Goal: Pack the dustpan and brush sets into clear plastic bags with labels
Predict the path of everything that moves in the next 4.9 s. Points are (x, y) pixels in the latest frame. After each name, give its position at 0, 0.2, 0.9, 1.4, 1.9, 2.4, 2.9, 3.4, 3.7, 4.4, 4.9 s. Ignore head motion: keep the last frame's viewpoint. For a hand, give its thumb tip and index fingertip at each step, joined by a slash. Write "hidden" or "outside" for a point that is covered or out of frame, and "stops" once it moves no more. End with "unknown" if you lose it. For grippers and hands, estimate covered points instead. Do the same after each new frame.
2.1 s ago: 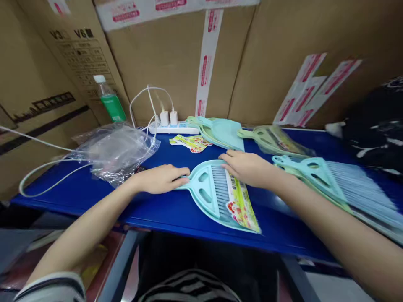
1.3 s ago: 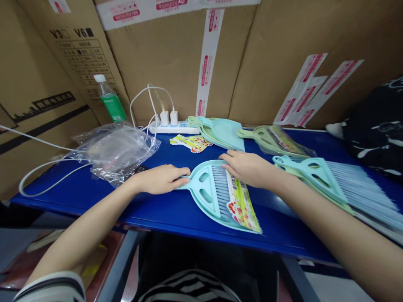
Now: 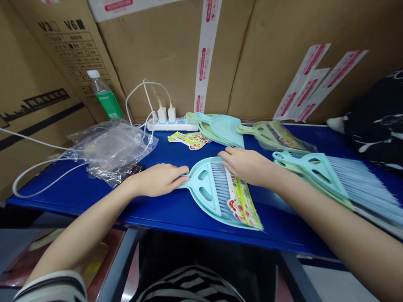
colorful paper label: (242, 200) (243, 200) (243, 200) (243, 200) (243, 200) (243, 200) (243, 200) (243, 201) (243, 201) (240, 195) (234, 195)
right hand: (221, 162)/(221, 161) (220, 162)/(220, 161) (220, 162)/(220, 161) (221, 161)/(221, 161) (220, 162)/(221, 161) (221, 162)/(221, 161) (221, 162)/(221, 161) (213, 166)/(214, 158) (212, 165)/(211, 158) (229, 187)/(215, 154) (221, 164)/(215, 155)

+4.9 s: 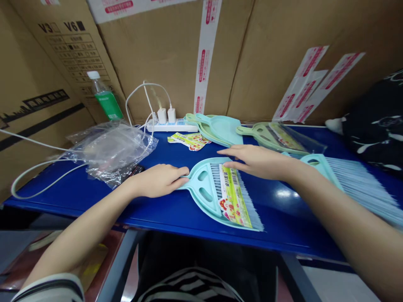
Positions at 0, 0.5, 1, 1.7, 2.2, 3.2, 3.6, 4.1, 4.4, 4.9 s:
light blue dustpan and brush set: (216, 190) (214, 190) (214, 188) (229, 169) (226, 183) (232, 182) (231, 184) (225, 179) (225, 180) (223, 174)
colorful paper label: (234, 196) (232, 199) (230, 196) (249, 178) (242, 192) (253, 191) (250, 194) (239, 188) (240, 189) (238, 182)
clear plastic bag: hidden hidden (120, 147) (168, 160) (177, 160) (173, 174) (180, 172) (178, 170) (180, 171) (182, 173)
left hand: (189, 181)/(180, 185) (178, 157)/(172, 163) (154, 155)/(146, 146) (180, 182)/(179, 186) (186, 190)/(190, 196) (152, 154)/(153, 153) (166, 156)/(173, 151) (164, 157)/(169, 152) (165, 155)/(173, 146) (169, 159)/(175, 149)
right hand: (221, 165)/(215, 156) (220, 156)/(218, 165) (227, 161)/(218, 166) (243, 139)/(240, 147) (235, 154)/(232, 161) (237, 153)/(242, 160) (235, 151)/(237, 161) (231, 149)/(231, 155) (231, 148)/(230, 155) (234, 145)/(230, 151)

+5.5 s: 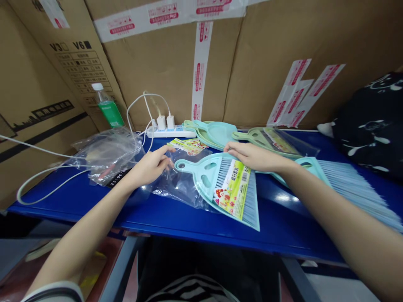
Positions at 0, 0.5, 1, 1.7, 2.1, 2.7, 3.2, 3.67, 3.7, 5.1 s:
light blue dustpan and brush set: (219, 180) (214, 192) (210, 187) (209, 187) (212, 184) (210, 180) (209, 179) (211, 178) stops
colorful paper label: (233, 190) (231, 200) (227, 198) (230, 199) (236, 193) (234, 188) (235, 187) (237, 186) (239, 186) (241, 187)
clear plastic bag: (180, 180) (182, 190) (186, 187) (190, 188) (196, 188) (204, 185) (207, 185) (212, 183) (213, 183) (217, 183)
left hand: (169, 158)/(176, 154) (177, 170)/(182, 160) (175, 163)/(182, 153) (172, 160)/(180, 155) (172, 159)/(182, 154) (170, 157)/(179, 152) (171, 159)/(181, 155) stops
right hand: (226, 152)/(225, 157) (220, 156)/(217, 162) (216, 157)/(211, 162) (216, 157)/(209, 157) (216, 154)/(210, 157) (221, 155)/(215, 156) (223, 157)/(215, 156) (222, 159)/(218, 156) (222, 159)/(219, 156) (235, 166)/(222, 154)

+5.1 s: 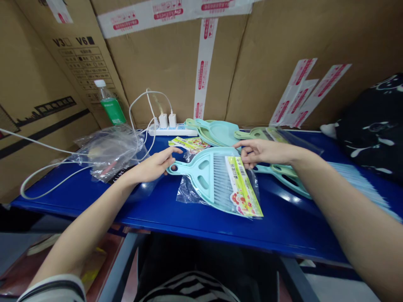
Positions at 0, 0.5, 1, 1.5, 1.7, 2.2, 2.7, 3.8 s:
colorful paper label: (242, 186) (238, 188) (237, 189) (238, 187) (239, 187) (236, 184) stops
left hand: (175, 159)/(182, 154) (174, 159)/(181, 157) (174, 159)/(182, 157) (175, 160)/(182, 160) (174, 160)/(182, 160) (169, 163)/(184, 167) (169, 163)/(182, 168) (166, 165)/(181, 168)
right hand: (236, 165)/(224, 153) (231, 167)/(223, 158) (229, 170)/(224, 159) (231, 168)/(221, 160) (230, 166)/(220, 159) (233, 164)/(221, 157) (232, 167)/(221, 158) (232, 158)/(230, 160)

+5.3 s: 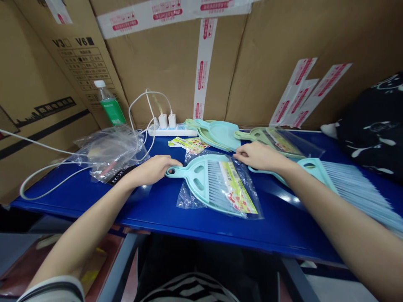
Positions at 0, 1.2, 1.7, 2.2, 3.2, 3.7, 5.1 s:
right hand: (233, 155)/(240, 164) (233, 155)/(232, 161) stops

